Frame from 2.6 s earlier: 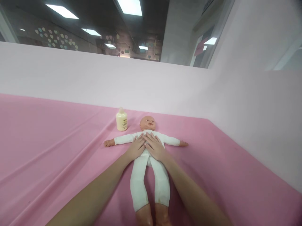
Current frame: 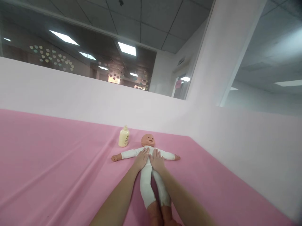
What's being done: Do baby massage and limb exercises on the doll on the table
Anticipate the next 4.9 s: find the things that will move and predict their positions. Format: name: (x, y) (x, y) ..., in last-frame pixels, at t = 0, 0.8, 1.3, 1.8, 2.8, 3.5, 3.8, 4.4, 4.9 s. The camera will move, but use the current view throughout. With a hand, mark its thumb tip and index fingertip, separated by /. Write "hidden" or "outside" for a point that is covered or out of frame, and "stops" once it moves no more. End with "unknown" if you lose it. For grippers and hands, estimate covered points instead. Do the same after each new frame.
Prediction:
left hand: (148, 153)/(150, 149) (149, 152)/(151, 148) (150, 154)/(151, 149) (150, 155)/(151, 149) (152, 160)/(156, 159) (149, 154)/(151, 150) (148, 153)/(150, 150) (146, 153)/(143, 149) (151, 159)/(153, 152)
right hand: (150, 155)/(155, 149) (148, 158)/(146, 163) (157, 151)/(157, 164) (156, 154)/(159, 163) (150, 152)/(144, 151) (148, 162)/(149, 154) (151, 160)/(146, 166) (161, 149)/(159, 156) (155, 152)/(154, 147)

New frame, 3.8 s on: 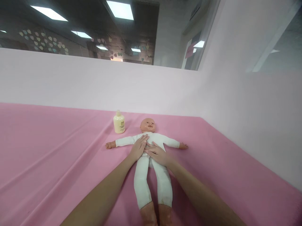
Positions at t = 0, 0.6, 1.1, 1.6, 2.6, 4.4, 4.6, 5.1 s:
left hand: (146, 141)/(150, 137) (144, 140)/(142, 135) (149, 147)/(152, 139) (152, 149)/(153, 154) (147, 141)/(151, 140) (138, 140)/(139, 136) stops
right hand: (147, 150)/(141, 156) (160, 136)/(157, 144) (155, 139)/(154, 133) (150, 143)/(150, 134) (155, 138)/(151, 146) outside (145, 161)/(137, 153) (161, 209)/(148, 199)

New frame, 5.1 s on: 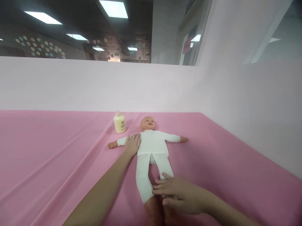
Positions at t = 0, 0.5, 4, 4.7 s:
left hand: (140, 139)/(141, 135) (140, 139)/(142, 139) (131, 133)/(123, 126) (137, 140)/(143, 132)
right hand: (163, 202)/(150, 193) (133, 186)/(136, 190) (171, 132)/(180, 124) (164, 140)/(159, 133)

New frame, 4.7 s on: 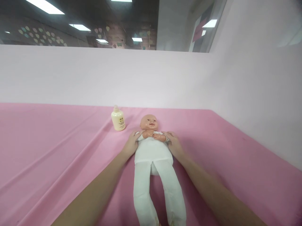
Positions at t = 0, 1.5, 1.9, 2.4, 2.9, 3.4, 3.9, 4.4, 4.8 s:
left hand: (137, 140)/(145, 131) (132, 133)/(127, 126) (137, 141)/(142, 130) (136, 135)/(131, 130) (136, 136)/(130, 128) (137, 140)/(142, 130) (137, 134)/(132, 130) (137, 135)/(135, 128) (137, 139)/(142, 130)
right hand: (168, 141)/(163, 133) (175, 135)/(179, 125) (171, 141)/(164, 133) (172, 134)/(176, 128) (172, 135)/(177, 125) (169, 138)/(164, 132) unknown

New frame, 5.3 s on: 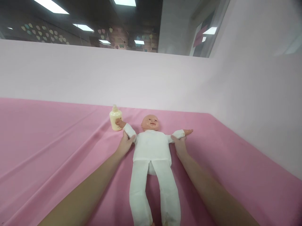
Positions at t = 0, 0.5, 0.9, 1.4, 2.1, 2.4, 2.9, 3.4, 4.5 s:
left hand: (135, 135)/(132, 130) (130, 132)/(126, 125) (132, 132)/(131, 126) (137, 136)/(139, 128) (139, 138)/(143, 131) (139, 138)/(143, 130) (141, 137)/(142, 129) (140, 136)/(141, 130) (133, 133)/(127, 125)
right hand: (173, 135)/(184, 131) (177, 133)/(190, 127) (172, 134)/(179, 124) (169, 138)/(167, 128) (166, 143)/(160, 131) (164, 143)/(160, 131) (163, 140)/(163, 129) (164, 140)/(164, 129) (176, 134)/(184, 124)

